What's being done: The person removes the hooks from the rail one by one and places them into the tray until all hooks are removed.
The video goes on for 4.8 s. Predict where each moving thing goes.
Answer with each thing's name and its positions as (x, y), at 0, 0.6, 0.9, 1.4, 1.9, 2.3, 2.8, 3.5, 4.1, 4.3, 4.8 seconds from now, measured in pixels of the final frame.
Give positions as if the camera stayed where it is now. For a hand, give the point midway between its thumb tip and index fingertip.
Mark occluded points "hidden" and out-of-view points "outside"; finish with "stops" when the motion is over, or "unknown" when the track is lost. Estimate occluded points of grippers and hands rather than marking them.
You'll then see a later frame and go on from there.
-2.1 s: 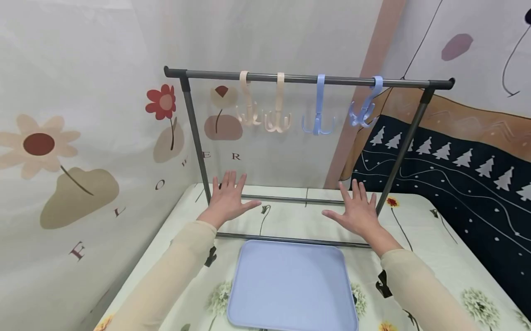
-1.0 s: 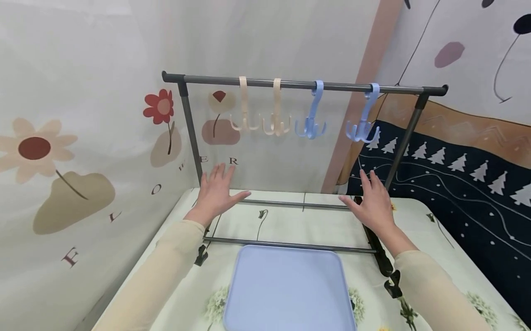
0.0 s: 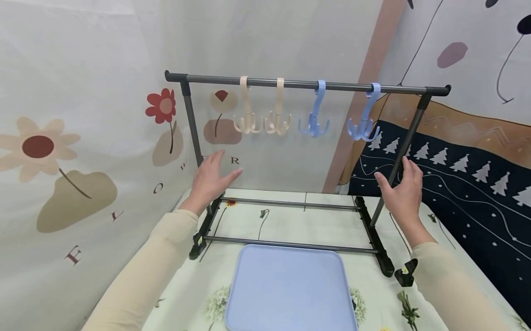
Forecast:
left hand: (224, 159) (221, 148) (218, 145) (213, 140) (214, 128) (214, 115) (225, 101) (237, 100) stops
right hand: (385, 165) (395, 169) (393, 171) (387, 177) (386, 180) stops

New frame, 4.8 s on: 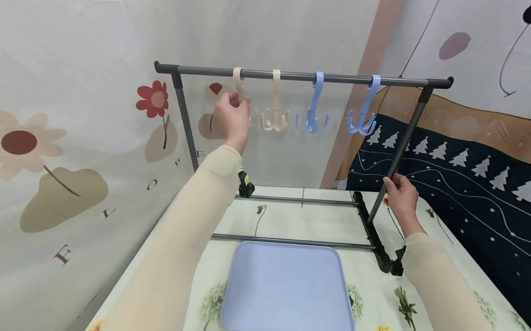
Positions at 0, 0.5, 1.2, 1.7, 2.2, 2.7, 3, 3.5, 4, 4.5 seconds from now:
beige plastic multi-prong hook: (243, 99) (235, 87) (224, 84) (234, 123) (250, 163) (272, 194) (285, 209) (303, 236) (311, 247) (311, 250)
left hand: (236, 95) (228, 84) (217, 78) (228, 120) (244, 160) (265, 190) (279, 206) (297, 231) (306, 242) (305, 246)

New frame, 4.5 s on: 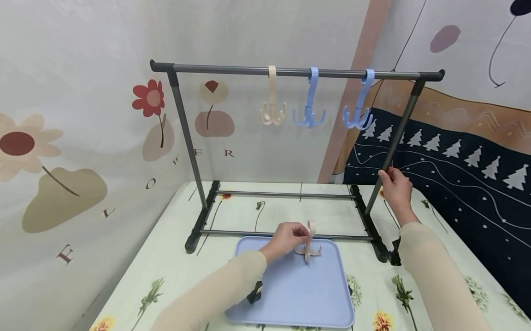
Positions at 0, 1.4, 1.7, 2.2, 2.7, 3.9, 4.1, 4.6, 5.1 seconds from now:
left hand: (304, 240) (287, 214) (281, 204) (270, 186) (259, 157) (259, 90) (258, 88) (262, 90) (265, 91)

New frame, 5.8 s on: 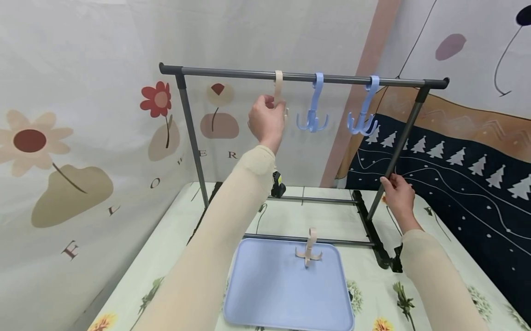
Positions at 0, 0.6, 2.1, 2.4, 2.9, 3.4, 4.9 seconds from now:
beige plastic multi-prong hook: (280, 102) (278, 101) (269, 134) (266, 165) (266, 196) (273, 220) (274, 246)
left hand: (272, 99) (271, 98) (265, 133) (263, 163) (262, 196) (269, 220) (269, 242)

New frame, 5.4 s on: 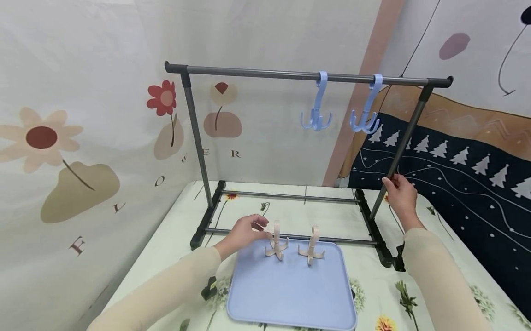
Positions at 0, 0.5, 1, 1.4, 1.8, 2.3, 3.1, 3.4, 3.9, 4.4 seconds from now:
left hand: (262, 230) (241, 201) (223, 184) (212, 172) (195, 156) (191, 145) stops
right hand: (382, 177) (382, 176) (382, 176) (381, 178) (385, 182) (381, 153) (372, 96) (364, 97) stops

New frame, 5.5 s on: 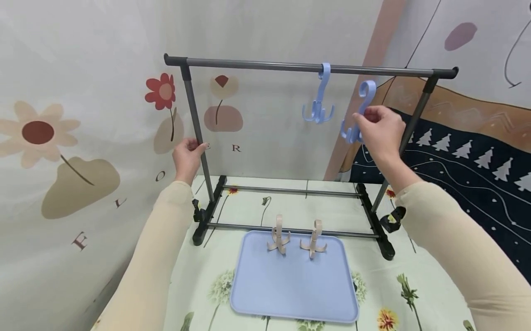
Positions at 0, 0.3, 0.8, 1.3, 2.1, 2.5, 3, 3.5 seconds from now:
blue plastic multi-prong hook: (360, 114) (345, 142) (315, 181) (290, 224) (276, 257) (276, 261) stops
right hand: (354, 110) (337, 139) (305, 181) (279, 225) (267, 257) (267, 260) (267, 257) (271, 252)

